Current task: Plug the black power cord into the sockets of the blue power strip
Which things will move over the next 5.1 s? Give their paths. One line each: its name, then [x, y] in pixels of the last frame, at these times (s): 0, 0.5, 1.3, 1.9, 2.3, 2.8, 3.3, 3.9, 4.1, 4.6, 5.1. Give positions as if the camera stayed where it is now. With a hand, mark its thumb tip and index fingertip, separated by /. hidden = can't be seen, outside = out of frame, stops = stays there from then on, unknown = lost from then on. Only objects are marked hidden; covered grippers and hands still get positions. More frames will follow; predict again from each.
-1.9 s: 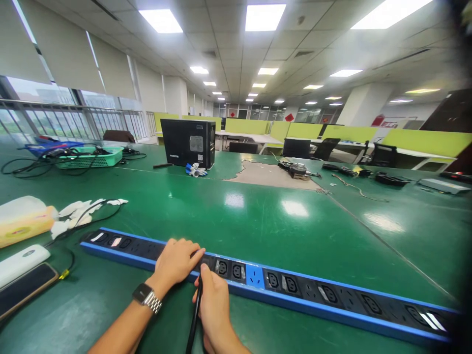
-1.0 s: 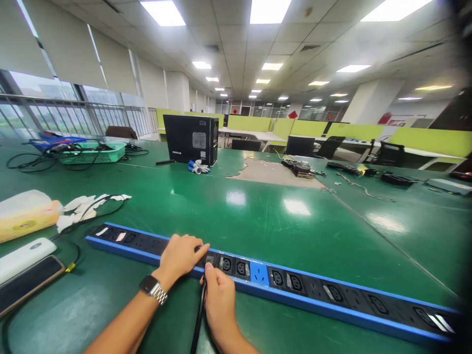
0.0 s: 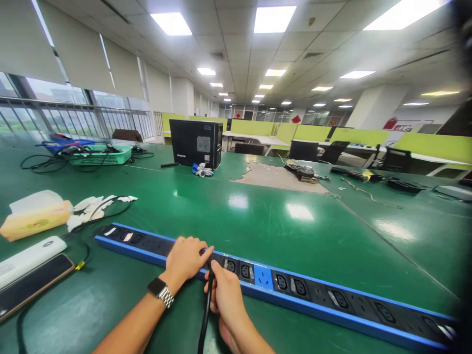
black power cord with plug: [209, 294] [207, 303] [270, 301] [270, 299] [270, 300] [273, 313] [271, 298] [268, 292] [268, 292] [268, 297] [269, 298]
left hand: [212, 246]/[205, 254] [214, 245]/[205, 255] [213, 245]/[205, 254] [213, 245]/[206, 254] [213, 245]/[206, 253] [214, 244]/[209, 252] [253, 296]/[253, 257] [251, 288]/[256, 263] [250, 284]/[256, 263] [249, 284]/[256, 263] [253, 288]/[256, 265]
right hand: [211, 254]/[205, 277] [208, 268]/[208, 290] [267, 269]/[276, 299] [263, 271]/[268, 301] [245, 240]/[250, 250] [233, 244]/[241, 256] [270, 263]/[264, 257] [259, 274]/[260, 267] [260, 271]/[260, 267] [258, 273]/[261, 268] [258, 269]/[261, 269]

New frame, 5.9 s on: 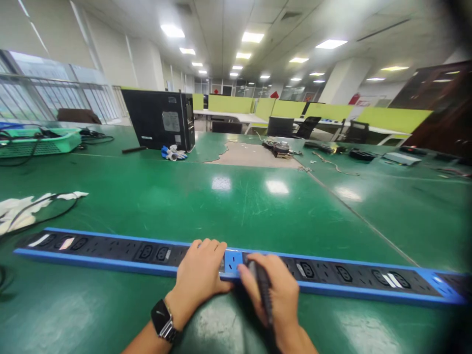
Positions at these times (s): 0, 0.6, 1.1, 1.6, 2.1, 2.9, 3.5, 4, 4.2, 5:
black power cord with plug: [266, 300] [316, 297] [307, 299] [308, 299] [306, 306] [301, 294] [304, 294] [305, 294] [304, 295] [312, 300]
left hand: [228, 275]/[227, 250] [233, 285]/[227, 249] [232, 285]/[227, 248] [233, 284]/[227, 249] [233, 289]/[229, 248] [233, 287]/[228, 248] [232, 286]/[228, 249] [232, 286]/[228, 248] [232, 286]/[228, 248] [238, 296]/[231, 248]
right hand: [247, 265]/[250, 260] [284, 262]/[289, 255] [281, 271]/[284, 252] [264, 236]/[269, 255] [267, 240]/[270, 258] [290, 283]/[293, 261] [279, 266]/[286, 260] stops

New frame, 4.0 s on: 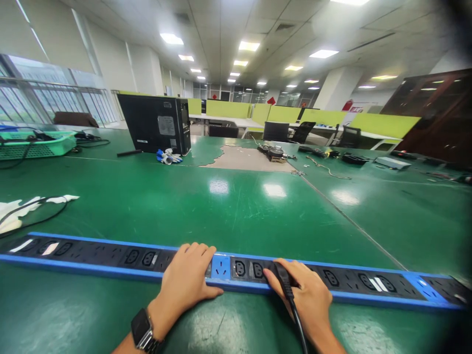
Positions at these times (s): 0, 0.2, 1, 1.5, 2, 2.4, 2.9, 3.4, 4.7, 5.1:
black power cord with plug: [291, 299] [290, 300] [295, 305] [227, 320] [231, 318] [190, 304] [134, 298] [140, 297] [154, 297] [162, 297]
left hand: [219, 292]/[216, 253] [219, 291]/[216, 253] [224, 302]/[219, 253] [224, 314]/[222, 307] [219, 321]/[233, 302] [177, 278]/[191, 272] [154, 274]/[156, 254] [159, 277]/[167, 261] [164, 233]/[169, 244] [157, 245]/[155, 258]
right hand: [267, 269]/[273, 265] [268, 270]/[274, 265] [266, 272]/[273, 261] [216, 292]/[216, 268] [222, 289]/[218, 277] [221, 287]/[221, 270] [226, 279]/[223, 276] [227, 280]/[224, 283] [158, 287]/[167, 261] [152, 269]/[160, 261]

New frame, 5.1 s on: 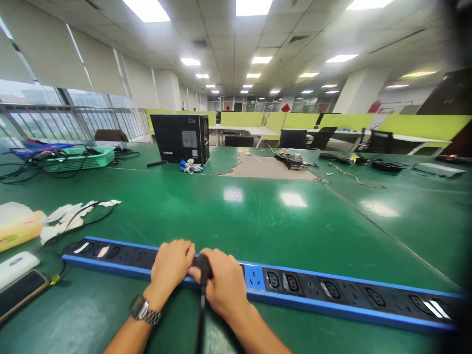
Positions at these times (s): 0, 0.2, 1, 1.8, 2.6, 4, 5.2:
black power cord with plug: [204, 290] [241, 283] [267, 305] [262, 324] [302, 303] [340, 329] [331, 319]
left hand: [192, 245]/[190, 258] [192, 245]/[189, 258] [194, 244]/[192, 253] [282, 265]/[268, 269] [247, 254]/[240, 266] [246, 255]/[241, 267] [261, 275]/[254, 266]
right hand: [195, 265]/[198, 259] [229, 250]/[229, 244] [249, 283]/[251, 269] [269, 295]/[283, 270] [278, 269]/[277, 261] [277, 261]/[288, 278] [302, 293]/[305, 280]

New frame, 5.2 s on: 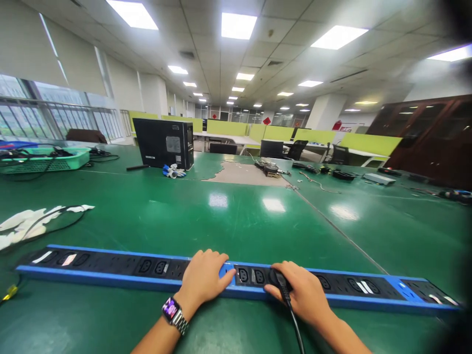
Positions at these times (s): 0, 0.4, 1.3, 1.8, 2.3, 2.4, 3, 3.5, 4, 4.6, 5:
black power cord with plug: [288, 301] [288, 297] [272, 298] [232, 297] [230, 301] [230, 298] [229, 297] [229, 294] [193, 266] [164, 297] [163, 302]
left hand: [232, 269]/[227, 263] [232, 267]/[226, 266] [210, 252]/[218, 247] [210, 252]/[219, 247] [208, 246]/[215, 242] [207, 244]/[214, 241] [206, 251]/[216, 250] [224, 280]/[237, 268] [204, 242]/[200, 226] [178, 276]/[186, 260] [193, 238]/[188, 255]
right hand: [266, 282]/[270, 271] [267, 271]/[271, 269] [249, 270]/[253, 266] [222, 270]/[225, 265] [216, 250]/[215, 259] [209, 252]/[212, 264] [216, 247]/[213, 257] [239, 256]/[238, 266] stops

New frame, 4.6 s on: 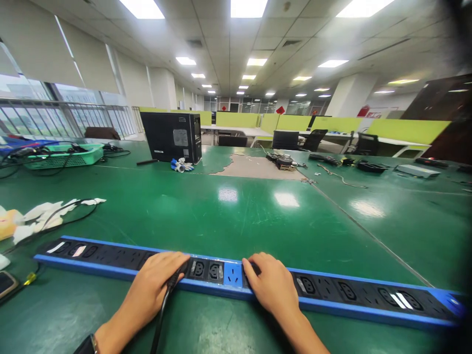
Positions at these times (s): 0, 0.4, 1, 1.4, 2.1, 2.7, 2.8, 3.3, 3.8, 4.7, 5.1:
black power cord with plug: [167, 295] [164, 301] [170, 298] [173, 287] [243, 295] [238, 307] [237, 302] [233, 304] [237, 300] [303, 308] [303, 306]
left hand: [181, 274]/[190, 258] [197, 236]/[193, 252] [196, 247]/[194, 263] [169, 244]/[168, 252] [169, 243]/[169, 253] [169, 243]/[170, 252] [169, 243]/[171, 251] [208, 252]/[209, 258] [214, 254]/[211, 260] stops
right hand: [246, 258]/[248, 269] [247, 257]/[249, 269] [248, 257]/[249, 265] [168, 279]/[175, 260] [225, 272]/[227, 267] [208, 255]/[214, 267] [209, 256]/[216, 266] [222, 248]/[219, 249] [222, 277]/[226, 267] [280, 282]/[282, 271] [286, 264]/[274, 260]

